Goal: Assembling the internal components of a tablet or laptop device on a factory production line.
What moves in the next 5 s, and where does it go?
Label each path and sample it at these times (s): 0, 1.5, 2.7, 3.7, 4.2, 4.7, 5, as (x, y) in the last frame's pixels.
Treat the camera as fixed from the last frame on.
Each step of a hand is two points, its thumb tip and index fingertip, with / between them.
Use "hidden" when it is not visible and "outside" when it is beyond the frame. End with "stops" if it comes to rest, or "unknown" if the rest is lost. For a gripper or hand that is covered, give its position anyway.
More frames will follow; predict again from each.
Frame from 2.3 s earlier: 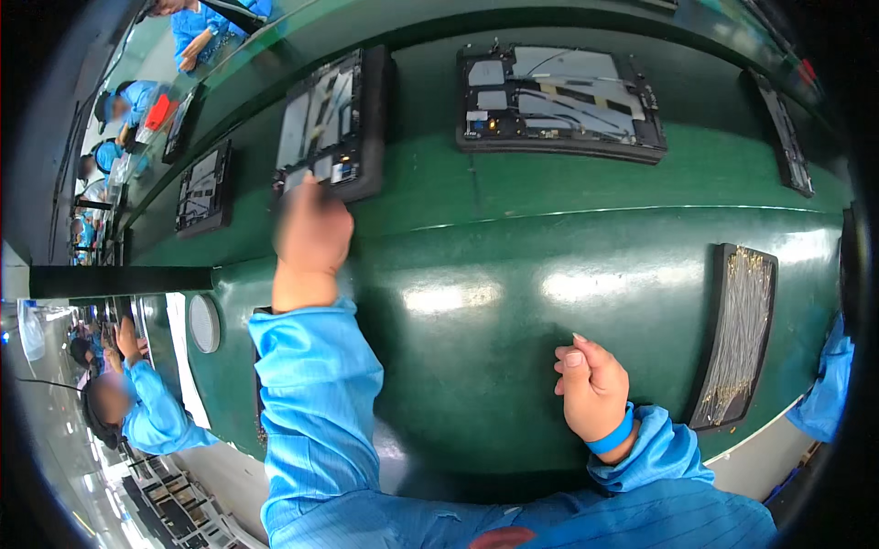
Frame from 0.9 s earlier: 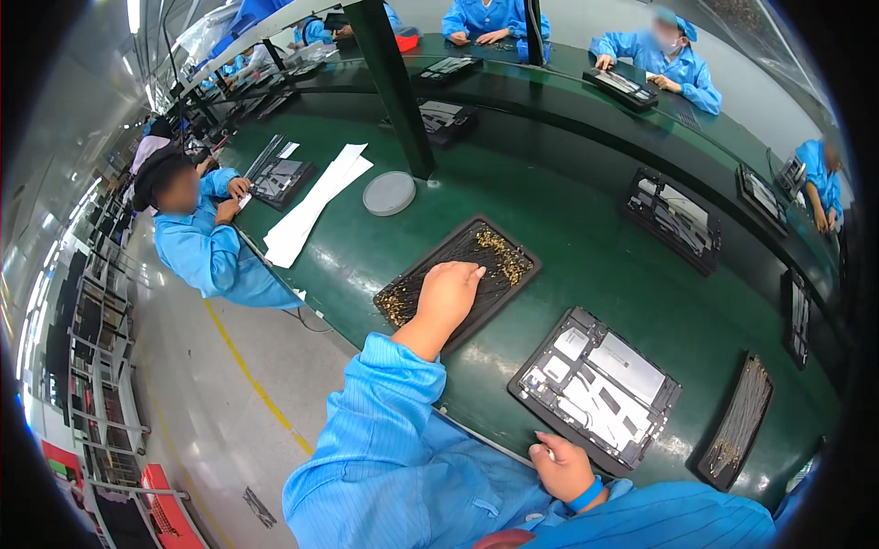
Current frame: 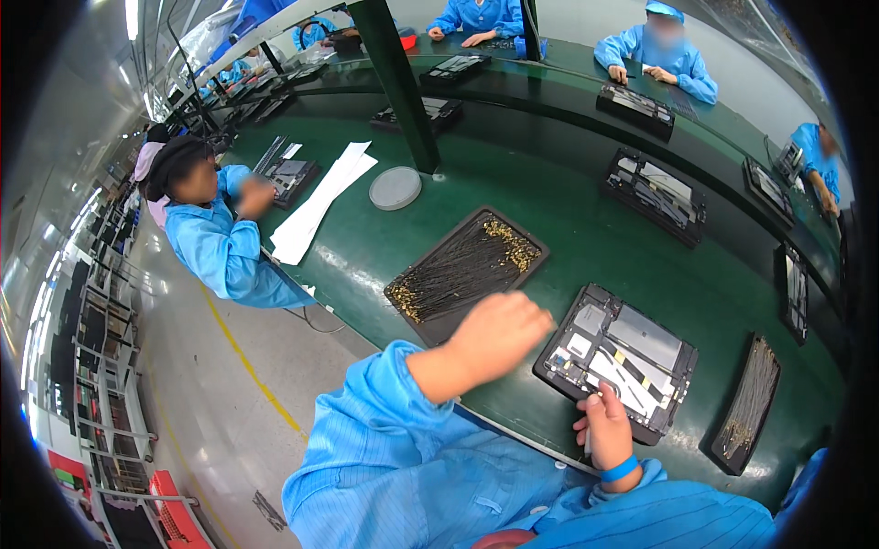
white pen-shaped tool: (589, 439) (582, 480) hidden (606, 394) hidden hidden hidden
thin black antenna cable: hidden (546, 443) (488, 361) (540, 400) (530, 379) (609, 333) (609, 333)
left hand: (536, 335)/(540, 326) (548, 439)/(563, 430) (559, 400)/(567, 391) (545, 419)/(545, 415) (540, 396)/(541, 404) (524, 378)/(538, 398) (529, 383)/(542, 401)
right hand: (589, 401)/(596, 384) (568, 440)/(558, 455) (586, 389)/(585, 387) (637, 364)/(631, 351) (575, 363)/(570, 361) (720, 450)/(721, 452) (725, 451)/(723, 454)

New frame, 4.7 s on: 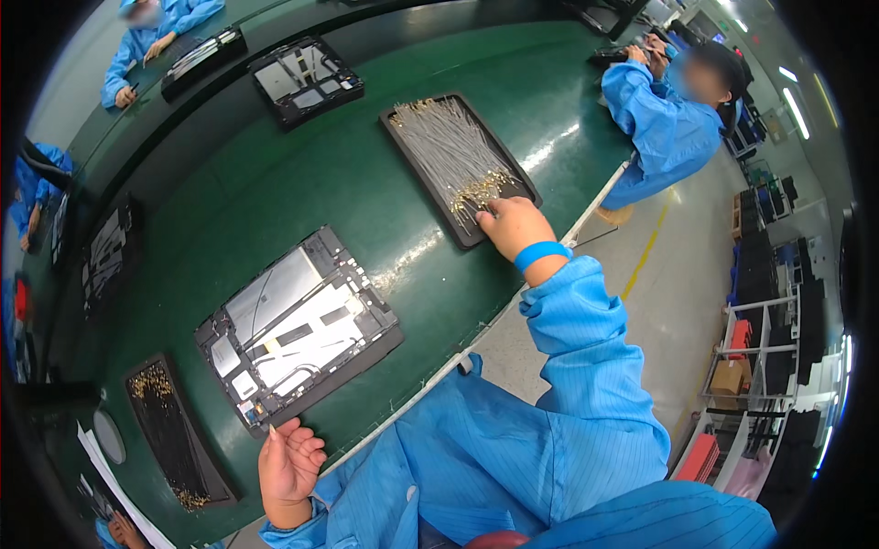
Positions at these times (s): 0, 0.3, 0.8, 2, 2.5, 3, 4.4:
open tablet chassis on foam tray: (308, 80) (308, 80) (308, 80) (308, 80) (308, 80) (308, 80) (221, 133)
white pen-shaped tool: hidden hidden hidden (365, 339) (401, 325) (432, 313) (197, 232)
thin gray antenna cable: hidden hidden (302, 439) (352, 351) (336, 355) hidden hidden
left hand: (268, 430)/(294, 422) (273, 429)/(298, 421) (374, 437)/(364, 421) (348, 366)/(342, 356) (345, 371)/(339, 360) (226, 405)/(219, 401) (247, 380)/(235, 378)
right hand: (486, 209)/(491, 205) (490, 205)/(494, 205) (388, 426)/(389, 427) (375, 322)/(374, 300) (334, 361)/(339, 347) (393, 285)/(397, 265) (166, 192)/(188, 187)

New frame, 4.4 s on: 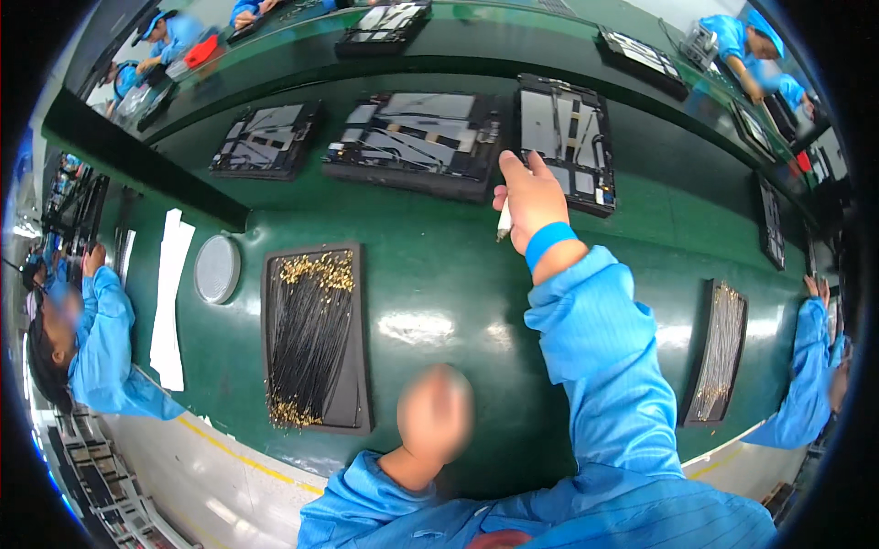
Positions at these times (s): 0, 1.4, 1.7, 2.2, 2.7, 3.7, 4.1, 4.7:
open tablet chassis on foam tray: (566, 141) (596, 336) (594, 392) (593, 377) (586, 376) (589, 385) (587, 380) (581, 384)
white pen-shaped tool: (505, 218) (542, 496) hidden hidden hidden hidden hidden hidden
left hand: (459, 386)/(444, 373) (523, 386)/(516, 360) (493, 373)/(471, 339) (389, 417)/(372, 406) (349, 393)/(336, 383) (452, 403)/(441, 404) (500, 407)/(488, 397) (484, 460)/(482, 451)
right hand: (512, 159)/(518, 165) (547, 453)/(513, 453) (534, 518)/(518, 503) (519, 493)/(510, 471) (580, 450)/(589, 430) (565, 455)/(579, 446) (560, 450)/(575, 445) (603, 434)/(581, 424)

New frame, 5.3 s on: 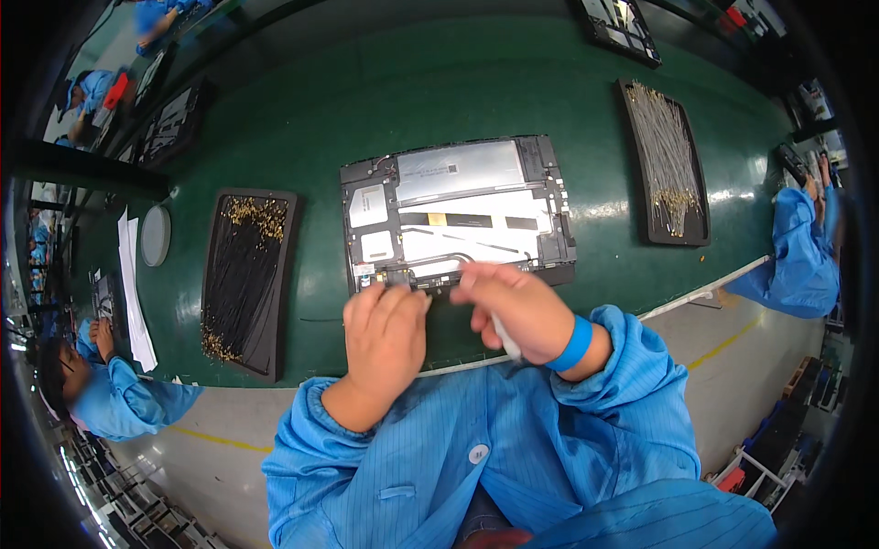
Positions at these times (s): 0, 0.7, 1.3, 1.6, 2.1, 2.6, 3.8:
white pen-shaped tool: (504, 335) (449, 272) (443, 263) (440, 259) (451, 260) hidden hidden
thin black antenna cable: (324, 321) (319, 312) (318, 316) (392, 298) (397, 324) hidden hidden
left hand: (421, 309)/(420, 293) (416, 301)/(416, 284) (409, 309)/(411, 283) (364, 311)/(374, 312) (414, 342)/(413, 323) (401, 316)/(406, 310) (416, 309)/(408, 319)
right hand: (469, 281)/(455, 276) (467, 253)/(466, 230) (403, 296)/(401, 275) (439, 217)/(437, 210) (462, 206)/(453, 192) (386, 263)/(389, 252) (675, 221)/(667, 230)

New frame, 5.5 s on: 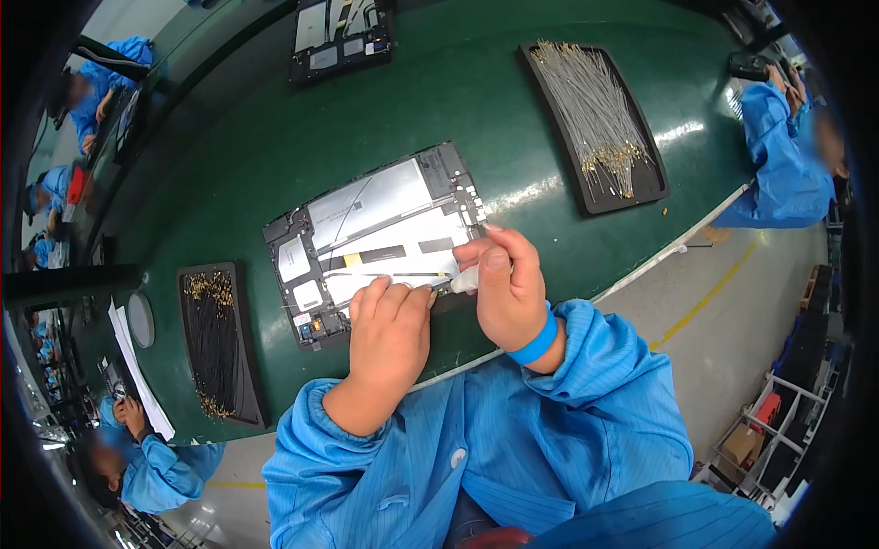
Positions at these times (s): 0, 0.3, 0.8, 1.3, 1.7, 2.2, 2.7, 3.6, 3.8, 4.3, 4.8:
open tablet chassis on foam tray: (378, 244) (378, 244) (378, 244) (377, 255) (345, 262) (101, 217) (51, 327) stops
open tablet chassis on foam tray: (341, 34) (341, 34) (341, 34) (341, 34) (341, 34) (341, 34) (257, 73) (295, 94) (333, 137) (334, 207) (389, 281)
white pen-shaped tool: (464, 280) (459, 284) (484, 301) (507, 316) (524, 328) (251, 183) (315, 128) (365, 155) (417, 229) (439, 333) (449, 358)
left hand: (423, 307)/(426, 290) (425, 310)/(426, 292) (416, 314)/(418, 292) (305, 315)/(307, 305) (284, 297)/(286, 286) (330, 321)/(312, 312) (334, 324)/(311, 314) (327, 322)/(307, 316) (323, 303)/(308, 296) (302, 274)/(311, 246) (300, 294)/(330, 284)
right hand: (484, 258)/(485, 230) (475, 270)/(479, 239) (408, 291)/(411, 273) (496, 285)/(508, 260) (479, 268)/(472, 281) (203, 147)/(218, 162) (282, 97)/(301, 95) (336, 103)/(340, 126) (381, 166)/(379, 192) (393, 275)/(389, 305) (423, 389)/(422, 380)

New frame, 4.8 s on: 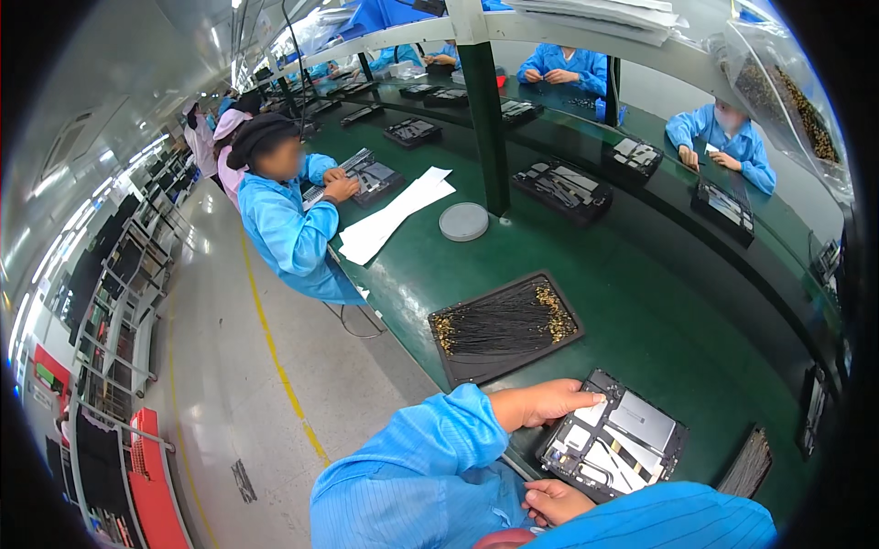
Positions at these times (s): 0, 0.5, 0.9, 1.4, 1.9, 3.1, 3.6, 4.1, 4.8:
white pen-shaped tool: (570, 501) (549, 513) (550, 512) (556, 505) (560, 493) (576, 520) (618, 460) (614, 456) hidden
left hand: (603, 396)/(600, 407) (603, 384)/(596, 396) (581, 351)/(573, 334) (538, 323)/(533, 320) (566, 348)/(567, 338) (563, 470)/(577, 464) (573, 449)/(584, 444) unknown
right hand: (530, 496)/(525, 491) (535, 484)/(529, 479) (542, 487)/(544, 468) (552, 476)/(546, 464) (558, 461)/(551, 452) (585, 475)/(571, 484) (642, 453)/(652, 441) (631, 452)/(630, 442) (608, 436)/(608, 434)

